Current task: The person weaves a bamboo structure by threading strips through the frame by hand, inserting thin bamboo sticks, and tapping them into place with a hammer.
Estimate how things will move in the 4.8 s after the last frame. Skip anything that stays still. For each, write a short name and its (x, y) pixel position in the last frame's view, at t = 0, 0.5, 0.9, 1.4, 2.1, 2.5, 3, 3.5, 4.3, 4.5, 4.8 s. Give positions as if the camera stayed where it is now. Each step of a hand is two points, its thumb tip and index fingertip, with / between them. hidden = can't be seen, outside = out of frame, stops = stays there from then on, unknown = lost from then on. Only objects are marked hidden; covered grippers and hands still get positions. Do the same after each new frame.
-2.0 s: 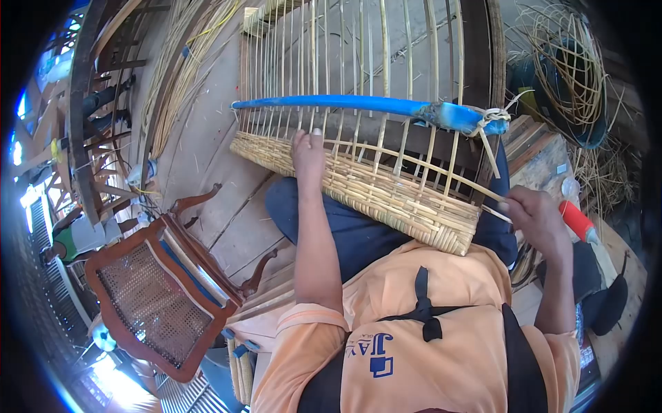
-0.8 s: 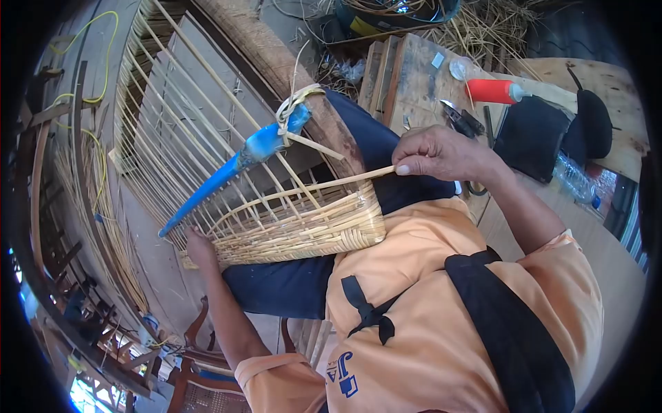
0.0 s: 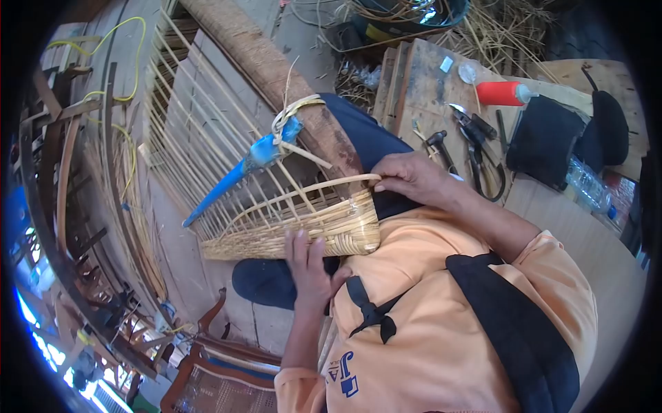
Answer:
wooden frame with bamboo weave and blue pipe: (253, 160) (239, 159) (225, 153) (230, 147) (244, 134) (246, 132) (244, 135) (245, 131) (240, 136) stops
bamboo weaving strip: (295, 193) (252, 205) (245, 211) (252, 207) (259, 184) (259, 181) (254, 185) (258, 187) (273, 179) stops
black-handled hammer: (443, 151) (443, 151) (443, 151) (443, 151) (488, 189) (456, 212) (447, 201) (463, 184) (492, 214) stops
thin bamboo stick: (477, 98) (477, 98) (477, 98) (477, 98) (477, 98) (477, 98) (477, 98) (477, 98) (465, 91) (462, 89) (455, 88)
left hand: (351, 269)/(318, 238) (371, 208)/(353, 186) (356, 205)/(336, 220) (342, 197)/(333, 216) (346, 173)/(335, 195) (341, 174)/(334, 191) (340, 172)/(333, 192) (346, 174)/(337, 187) (461, 157)/(452, 125) (468, 114)/(450, 91) (448, 103)/(431, 78)
right hand: (380, 190)/(371, 181) (384, 200)/(374, 191) (392, 180)/(387, 187) (423, 158)/(417, 158) (475, 150)/(466, 140) (443, 196)/(442, 210) (430, 183)/(432, 206) (469, 166)/(472, 167) (471, 103)/(469, 102) (477, 99)/(473, 95) (469, 96)/(462, 89)

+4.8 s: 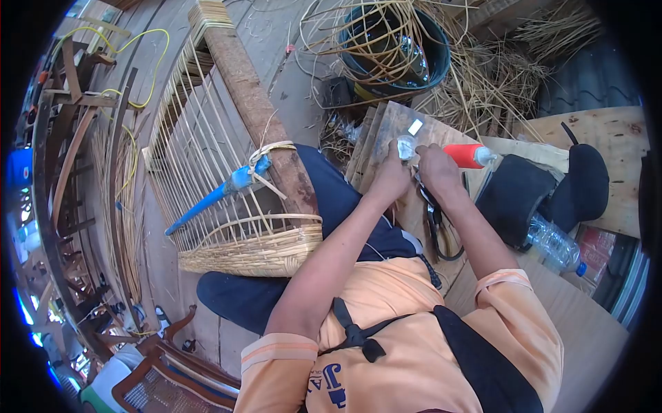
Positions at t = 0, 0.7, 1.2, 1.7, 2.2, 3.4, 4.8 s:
wooden frame with bamboo weave and blue pipe: (230, 170) (230, 170) (230, 170) (230, 170) (229, 179) (237, 176) (265, 177)
bamboo weaving strip: (253, 219) (253, 219) (253, 219) (253, 219) (233, 221) (233, 222) (250, 218)
thin bamboo stick: (415, 152) hidden hidden hidden (314, 206) (395, 152) (403, 166)
left hand: (407, 166)/(395, 141) (405, 167)/(394, 143) (371, 213)/(361, 192) (301, 238)/(299, 231) (284, 236)/(280, 231) (285, 224)/(273, 234) (192, 238)/(194, 241)
right hand: (426, 159)/(422, 152) (436, 161)/(429, 155) (409, 178)/(405, 172) (349, 193)/(343, 186) (328, 192)/(322, 192) (394, 159)/(391, 151) (296, 217)/(316, 218)

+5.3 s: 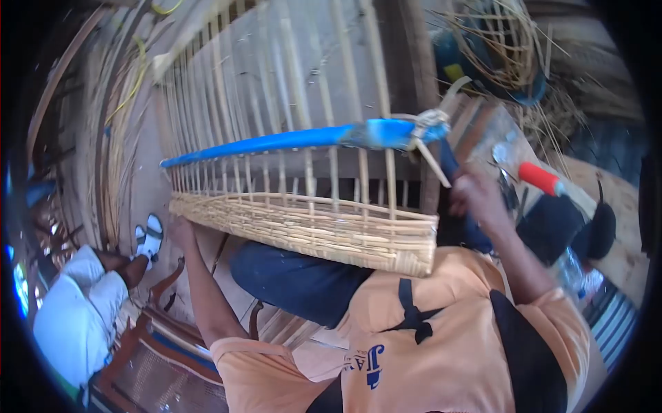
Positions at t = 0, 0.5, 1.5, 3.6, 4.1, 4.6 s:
wooden frame with bamboo weave and blue pipe: (300, 134) (279, 132) (272, 150) (245, 129) (238, 135) (237, 134)
bamboo weaving strip: (305, 198) (305, 198) (305, 198) (281, 143) (270, 148) (264, 155)
small dark-handled knife: (510, 193) (510, 193) (510, 193) (356, 33) (316, 70) (288, 129)
left hand: (178, 215)/(171, 222) (197, 220)/(210, 208) (233, 262)/(240, 249) (222, 188)/(225, 197) stops
right hand: (456, 178)/(454, 180) (460, 69)/(429, 75) (528, 97)/(517, 101) (363, 55)/(367, 53) (323, 70)/(334, 72) (292, 116)/(295, 112)

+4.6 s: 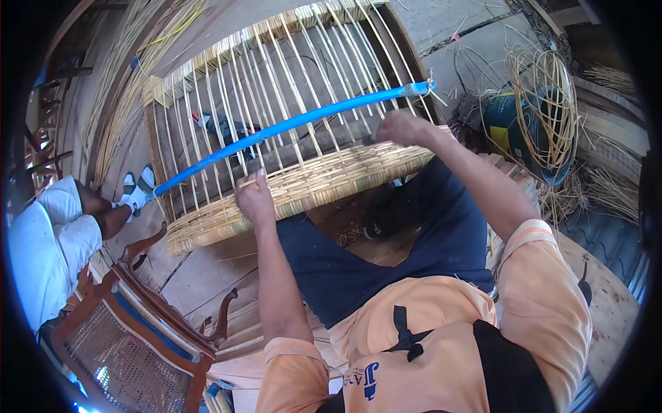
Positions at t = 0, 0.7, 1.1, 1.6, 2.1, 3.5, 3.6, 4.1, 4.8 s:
wooden frame with bamboo weave and blue pipe: (295, 119) (278, 127) (265, 131) (265, 131) (265, 131) (312, 112) (322, 112) (311, 127) (315, 130)
bamboo weaving strip: (331, 155) (278, 178) (270, 178) (263, 178) (252, 169) hidden hidden hidden hidden
small dark-handled knife: (368, 139) (512, 223) hidden hidden hidden (509, 257) stops
left hand: (261, 172)/(259, 176) (240, 184)/(237, 179) (236, 176)/(237, 172) (252, 159)/(256, 164) (236, 160)/(236, 159) (193, 227)/(205, 220) (192, 226)/(203, 215) (231, 288)/(217, 267) (256, 305)/(254, 287)
right hand: (374, 129)/(375, 125) (515, 239)/(514, 239) (316, 171)/(318, 162) (268, 165)/(276, 167) (265, 166)/(274, 161) (419, 153)/(414, 160) (410, 155)/(405, 166) (417, 155)/(434, 148) (577, 156)/(579, 155)

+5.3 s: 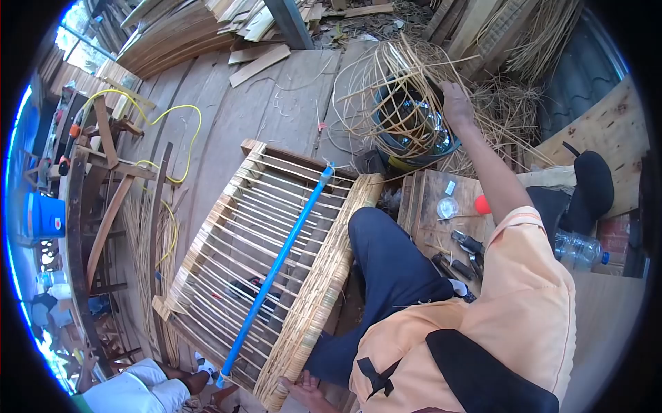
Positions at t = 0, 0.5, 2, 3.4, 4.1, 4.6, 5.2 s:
long bamboo weaving strip: (429, 83) (423, 92) (347, 246) (311, 339) (318, 336) (312, 369) (250, 379)
left hand: (278, 381)/(286, 375) (278, 381)/(290, 373) (327, 380)/(336, 375) (307, 403)/(310, 410) (326, 401)/(329, 405) (316, 384)/(310, 382) (253, 395)/(252, 393)
right hand: (448, 96)/(442, 88) (436, 100)/(436, 93) (341, 386)/(335, 386) (324, 265)/(323, 262) (323, 269)/(323, 267) (307, 355)/(307, 354) (249, 349)/(252, 349)

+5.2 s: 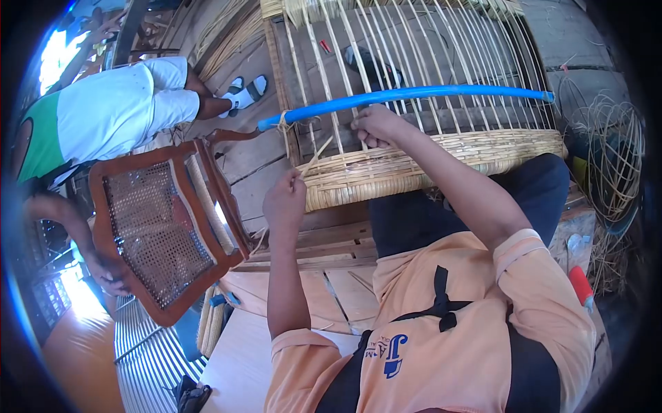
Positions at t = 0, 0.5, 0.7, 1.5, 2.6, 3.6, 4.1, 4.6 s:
long bamboo weaving strip: (313, 158) (323, 158) (340, 145) (374, 126) (429, 125) (453, 120) (452, 120) (461, 123)
left hand: (297, 179)/(294, 174) (304, 169)/(300, 172) (304, 155)/(299, 149) (368, 134)/(361, 138) (417, 127)/(404, 133) (448, 122)/(436, 130) (449, 121)/(437, 129) (456, 122)/(443, 127)
right hand: (355, 126)/(353, 128) (351, 137)/(352, 133) (374, 133)/(372, 130) (380, 122)/(385, 123) (448, 120)/(450, 126) (457, 119)/(463, 124) (456, 114)/(463, 122) (470, 121)/(472, 126)

